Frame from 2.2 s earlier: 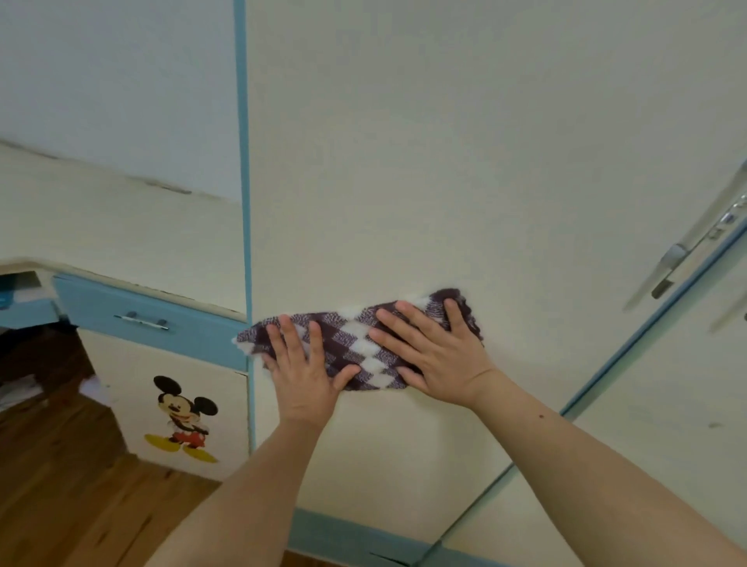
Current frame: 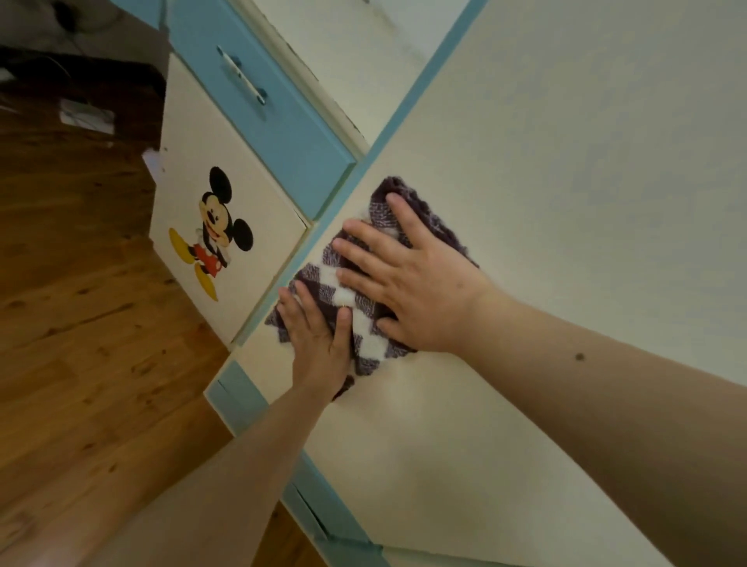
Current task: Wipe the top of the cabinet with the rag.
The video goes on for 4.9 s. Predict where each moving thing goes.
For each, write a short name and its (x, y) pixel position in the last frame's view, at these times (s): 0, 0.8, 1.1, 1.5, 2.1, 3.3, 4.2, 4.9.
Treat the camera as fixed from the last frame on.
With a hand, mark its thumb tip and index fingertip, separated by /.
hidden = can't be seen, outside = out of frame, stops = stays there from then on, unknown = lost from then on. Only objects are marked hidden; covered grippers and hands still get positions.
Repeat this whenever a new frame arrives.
purple and white checkered rag: (364, 298) (387, 390) (417, 461) (446, 520) (398, 485) (275, 334) (373, 471) (498, 539)
left hand: (344, 311)/(301, 280) (380, 401)/(330, 368) (414, 472)/(355, 431) (445, 538)/(386, 487) (395, 493)/(346, 456) (265, 345)/(233, 329) (369, 489)/(327, 461) outside/(417, 513)
right hand: (364, 317)/(325, 260) (392, 414)/(355, 365) (434, 490)/(405, 445) (475, 554)/(443, 507) (417, 511)/(379, 469) (280, 365)/(242, 321) (381, 498)/(343, 460) outside/(476, 533)

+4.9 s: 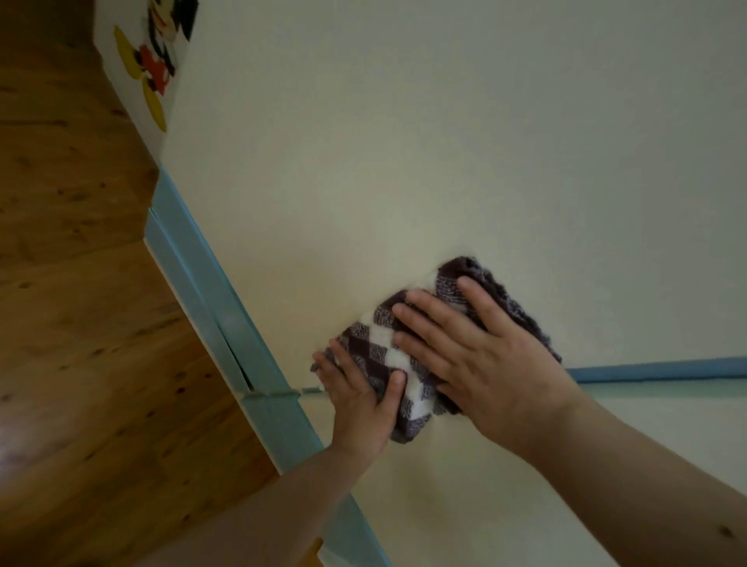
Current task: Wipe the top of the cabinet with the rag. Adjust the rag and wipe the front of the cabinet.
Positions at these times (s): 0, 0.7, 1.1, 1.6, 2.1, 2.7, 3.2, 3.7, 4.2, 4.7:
purple and white checkered rag: (414, 348) outside hidden hidden hidden hidden hidden hidden hidden hidden
left hand: (406, 373)/(334, 335) outside/(649, 107) unknown
right hand: (424, 381)/(386, 320) outside unknown

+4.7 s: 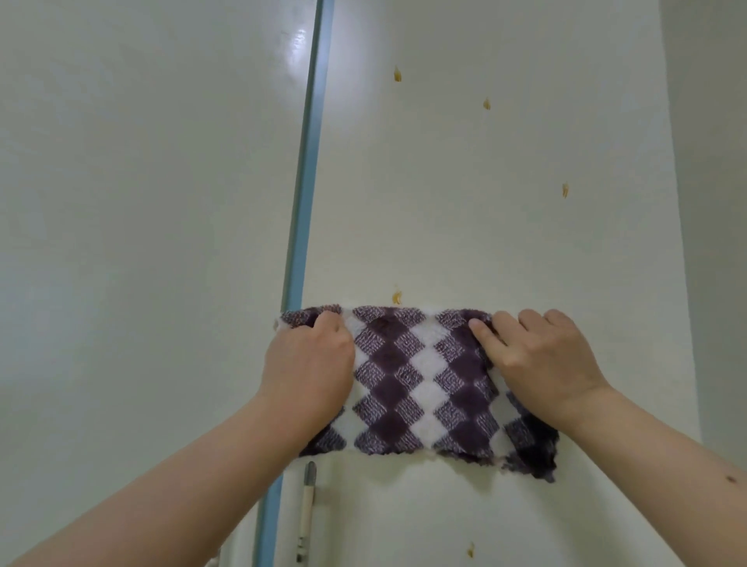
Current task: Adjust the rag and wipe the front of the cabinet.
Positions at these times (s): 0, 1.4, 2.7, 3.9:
purple and white checkered rag: (418, 383) (433, 276) (425, 80) (425, 93)
left hand: (325, 371)/(328, 355) (442, 261)/(425, 205) (430, 64)/(414, 15) (428, 80)/(413, 29)
right hand: (515, 321)/(488, 320) (454, 274)/(456, 224) (437, 72)/(437, 27) (437, 93)/(437, 48)

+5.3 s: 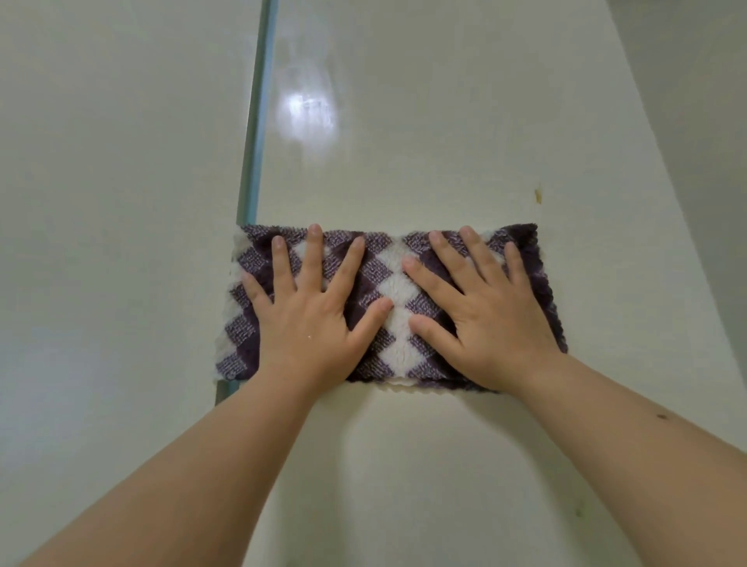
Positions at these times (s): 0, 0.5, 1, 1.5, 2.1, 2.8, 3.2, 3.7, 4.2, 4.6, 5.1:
purple and white checkered rag: (391, 306) (395, 409) (380, 331) (365, 187) (369, 84) (474, 61) (513, 56) (451, 47) (360, 66) (357, 82) (449, 80)
left hand: (385, 298)/(356, 230) (387, 397)/(351, 329) (377, 323)/(346, 251) (362, 178)/(340, 124) (366, 69)/(345, 25) (477, 48)/(455, 5) (527, 38)/outside (454, 33)/outside (355, 51)/(329, 13) (348, 67)/(322, 27) (453, 63)/(428, 20)
right hand: (410, 312)/(409, 259) (415, 417)/(414, 353) (403, 332)/(398, 278) (376, 188)/(373, 138) (377, 79)/(377, 40) (487, 57)/(488, 19) (535, 47)/(541, 7) (467, 37)/(471, 0) (368, 55)/(370, 15) (364, 70)/(364, 30) (467, 73)/(468, 32)

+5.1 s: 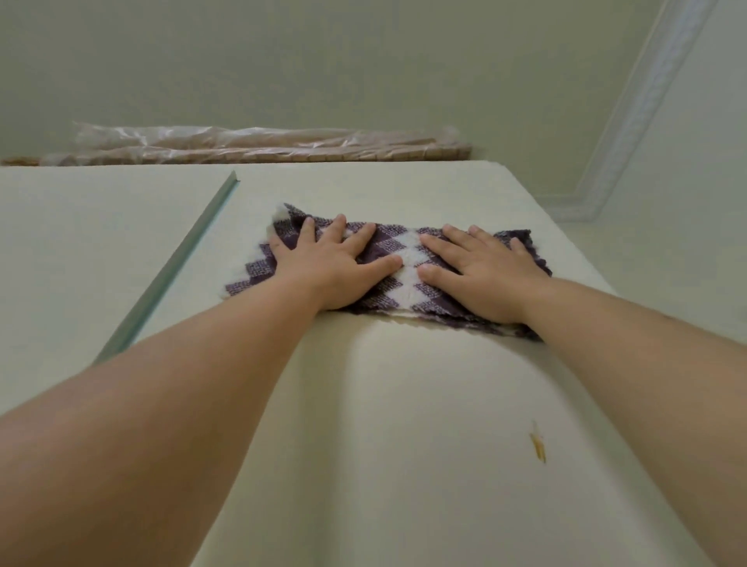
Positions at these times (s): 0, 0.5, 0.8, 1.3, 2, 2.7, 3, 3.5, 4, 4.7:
purple and white checkered rag: (399, 272) (476, 282) (511, 322) (456, 343) (269, 341) (311, 407) (441, 421) (551, 466) (573, 563) outside
left hand: (402, 257)/(375, 219) (487, 264)/(451, 224) (528, 305)/(488, 253) (462, 326)/(432, 265) (244, 330)/(236, 268) (306, 404)/(288, 311) (449, 411)/(405, 318) (579, 444)/(510, 338) (607, 538)/(510, 385) outside/(204, 453)
right hand: (417, 267)/(417, 230) (505, 275)/(501, 237) (553, 324)/(548, 274) (491, 346)/(493, 290) (272, 339)/(294, 283) (350, 413)/(357, 333) (493, 439)/(481, 352) (660, 506)/(599, 380) outside/(640, 452) outside/(338, 476)

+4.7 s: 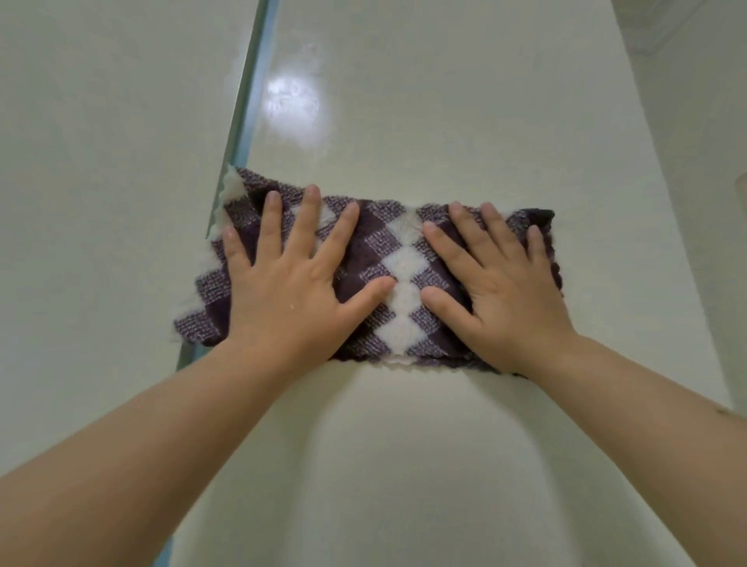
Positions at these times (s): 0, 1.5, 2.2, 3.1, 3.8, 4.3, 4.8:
purple and white checkered rag: (385, 281) (533, 381) (590, 432) (333, 474) outside outside outside
left hand: (391, 274)/(351, 189) (533, 370)/(478, 298) (601, 429)/(548, 339) (326, 465)/(277, 374) (450, 566)/(379, 461) outside/(504, 475) outside/(568, 556)
right hand: (427, 286)/(428, 215) (581, 383)/(568, 316) (648, 447)/(639, 369) (379, 475)/(386, 386) outside/(491, 470) outside/(618, 495) outside

